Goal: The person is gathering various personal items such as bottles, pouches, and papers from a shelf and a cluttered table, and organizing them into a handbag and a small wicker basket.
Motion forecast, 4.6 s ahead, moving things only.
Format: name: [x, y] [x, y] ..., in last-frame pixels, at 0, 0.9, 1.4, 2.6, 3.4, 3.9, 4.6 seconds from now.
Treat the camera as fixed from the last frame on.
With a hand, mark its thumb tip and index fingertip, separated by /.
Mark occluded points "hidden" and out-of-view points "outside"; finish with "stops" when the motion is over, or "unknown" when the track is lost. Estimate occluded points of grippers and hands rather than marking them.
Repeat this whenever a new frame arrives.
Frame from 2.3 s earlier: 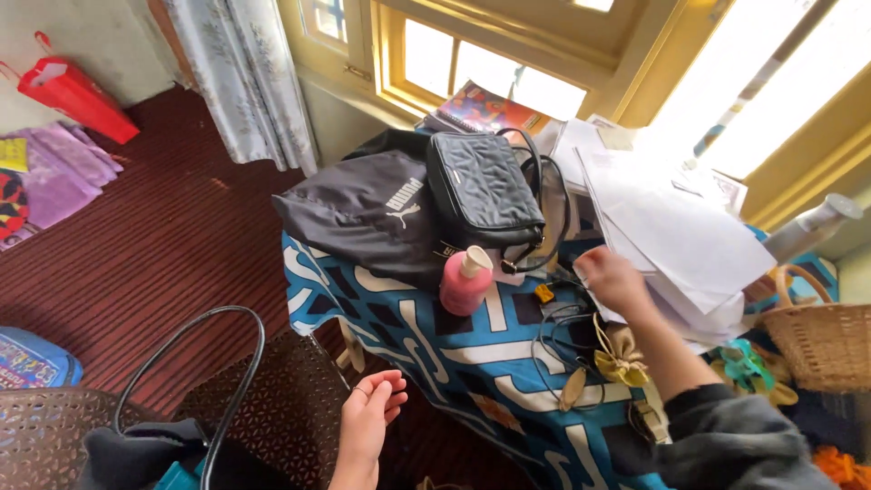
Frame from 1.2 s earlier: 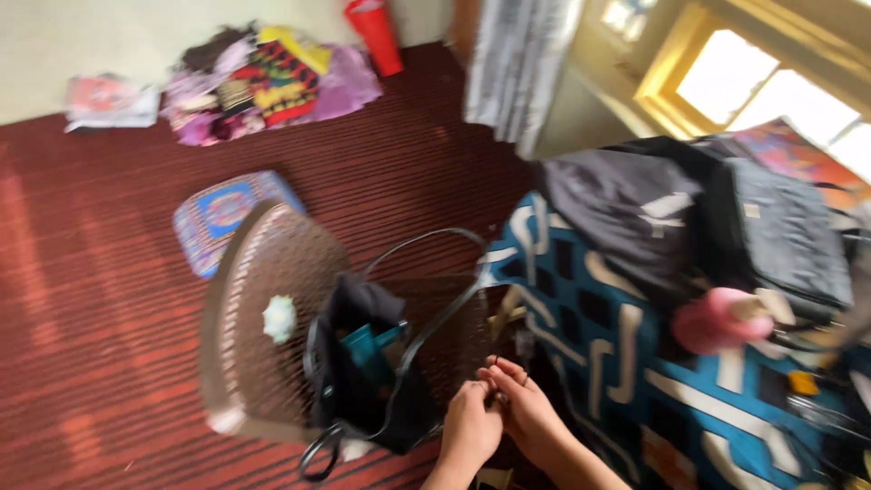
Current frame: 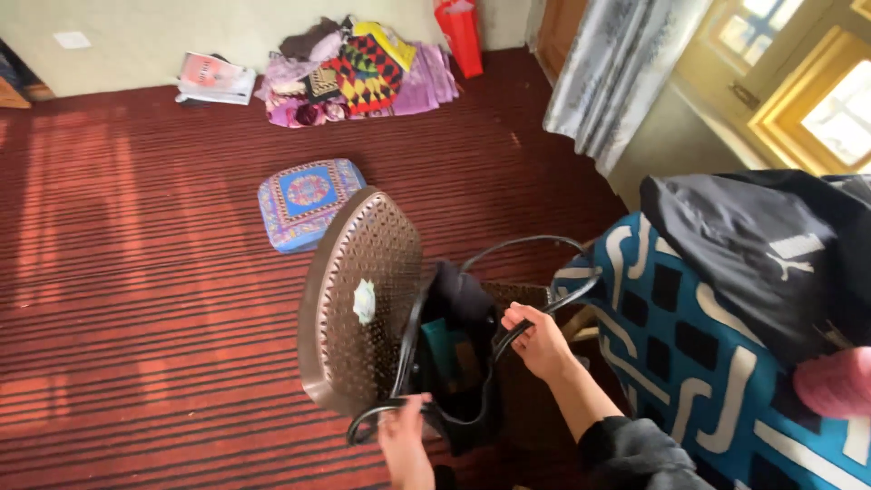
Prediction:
black leather handbag: [453, 357] outside outside outside outside outside outside
left hand: [414, 414]/[419, 395] outside outside outside outside outside outside
right hand: [519, 307]/[514, 305] [434, 420]/[470, 457] outside outside outside outside outside

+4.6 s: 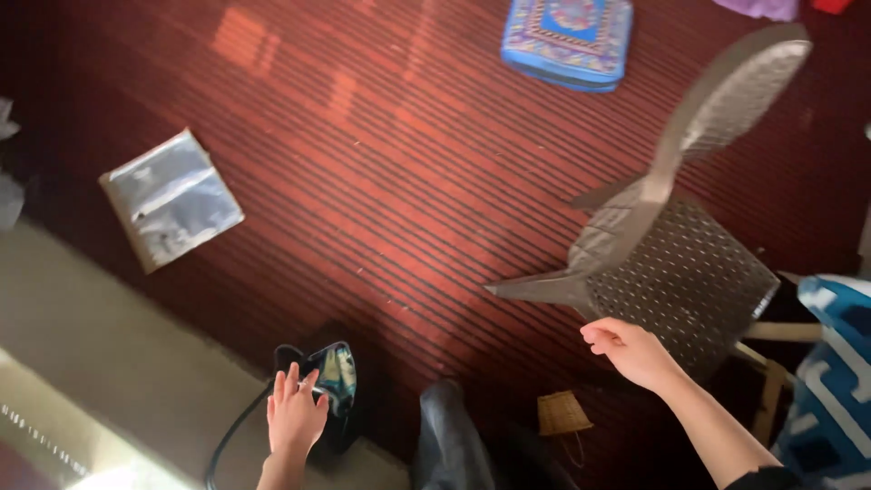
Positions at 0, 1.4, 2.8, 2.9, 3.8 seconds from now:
brown plastic chair: [653, 245] [611, 214] [506, 152] [482, 157] [482, 157]
ID card holder with blue lanyard: hidden [740, 352] [740, 352] [740, 352] [682, 365]
left hand: [324, 397]/[314, 372] [702, 117]/[658, 111] [667, 150]/[688, 136] [665, 217]/[681, 208] [657, 266]/[658, 268]
right hand: [599, 334]/[582, 337] [691, 307]/[685, 293] [639, 405]/[629, 399] [644, 413]/[633, 411] [598, 388]/[602, 391]

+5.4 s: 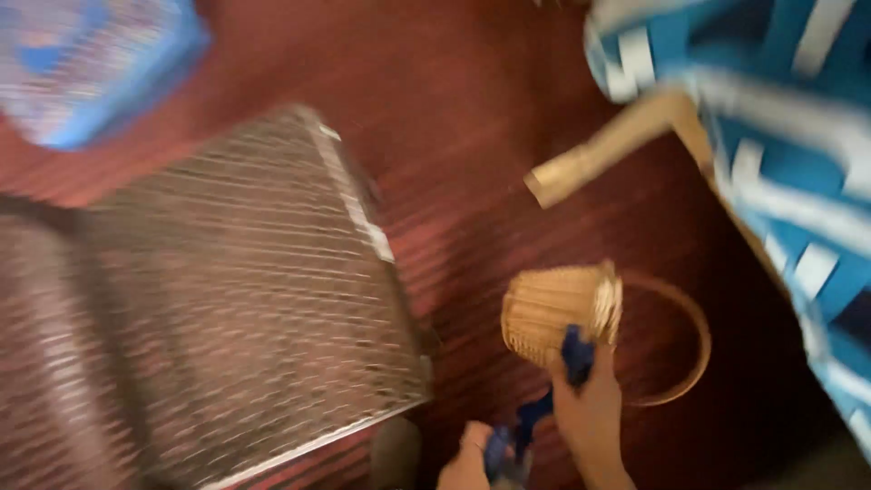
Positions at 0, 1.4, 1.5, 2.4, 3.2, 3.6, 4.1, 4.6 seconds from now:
ID card holder with blue lanyard: [524, 429] outside outside hidden hidden hidden hidden hidden

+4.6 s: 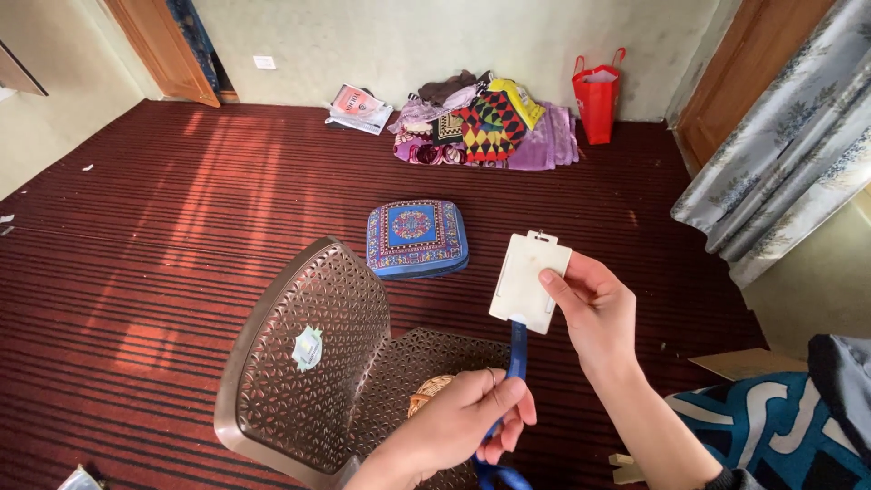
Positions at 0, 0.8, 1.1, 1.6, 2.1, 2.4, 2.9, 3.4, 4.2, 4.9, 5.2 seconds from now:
ID card holder with blue lanyard: [529, 283] [459, 373] [460, 381] [477, 383] [485, 409] [487, 411] [510, 389] [505, 418] [510, 423] [511, 383] [511, 362]
left hand: [522, 385]/[528, 424] [423, 174]/[467, 182] [382, 151]/[424, 159] [391, 128]/[432, 143] [416, 236]/[431, 238] [462, 334]/[481, 334] [506, 360]/[541, 354] [498, 375]/[529, 369] [501, 379]/[530, 367] [504, 347]/[527, 330] [501, 308]/[526, 304]
right hand: [543, 276]/[548, 254] [481, 373]/[471, 360] [484, 382]/[472, 367] [495, 379]/[486, 366] [509, 405]/[496, 393] [512, 413]/[495, 392] [531, 385]/[517, 362] [524, 402]/[504, 384] [527, 403]/[507, 389] [530, 366]/[511, 351] [524, 349]/[513, 335]

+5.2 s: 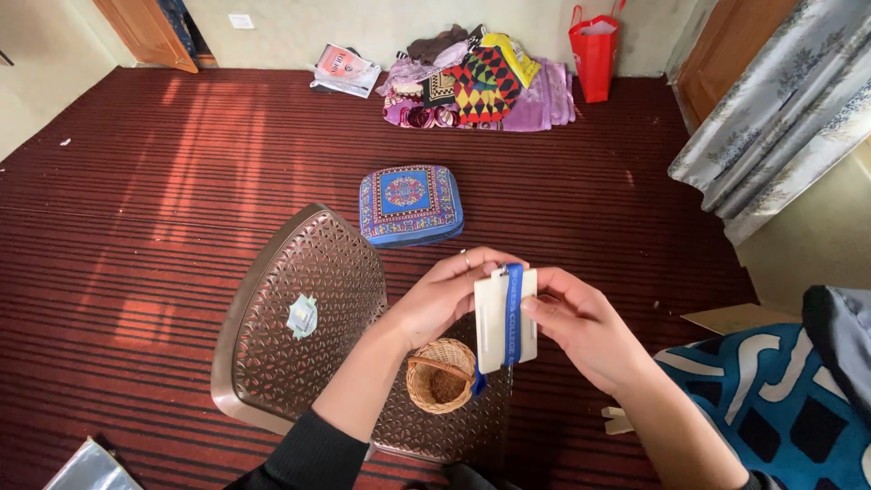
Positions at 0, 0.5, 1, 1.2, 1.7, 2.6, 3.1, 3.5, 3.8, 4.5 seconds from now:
ID card holder with blue lanyard: [506, 317] [506, 313] [513, 371] [516, 385] [493, 376] [493, 264] [496, 281] [466, 340] [461, 367] [469, 350]
left hand: [495, 263]/[521, 259] [499, 248]/[537, 243] [467, 320]/[518, 310] [500, 323]/[518, 316] [463, 291]/[468, 269] [450, 350]/[472, 363] [476, 351]/[482, 386] [454, 282]/[470, 282] [450, 313]/[468, 297] [460, 335]/[477, 323]
right hand: [519, 304]/[508, 290] [519, 293]/[497, 278] [525, 343]/[506, 337] [531, 356]/[510, 350] [512, 352]/[489, 339] [514, 255]/[510, 237] [516, 274]/[513, 256] [482, 336]/[478, 314] [481, 360]/[472, 346] [488, 337]/[470, 314]

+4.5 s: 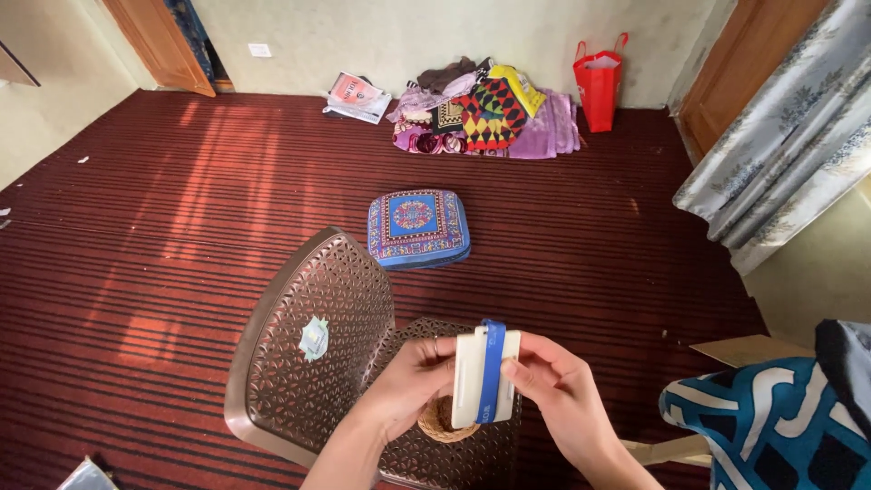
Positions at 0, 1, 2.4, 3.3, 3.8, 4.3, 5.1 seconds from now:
ID card holder with blue lanyard: [486, 376] [503, 391] [580, 391] [567, 399] [567, 400] [580, 420] [580, 425]
left hand: [477, 360]/[493, 349] [482, 395]/[496, 389] [553, 378]/[571, 366] [538, 360]/[550, 359] [532, 383]/[561, 378] [552, 416]/[566, 397] [549, 428]/[540, 415]
right hand: [505, 364]/[488, 340] [525, 372]/[508, 363] [606, 365]/[594, 350] [567, 373]/[583, 358] [596, 367]/[583, 367] [590, 397]/[598, 386] [598, 397]/[593, 395]

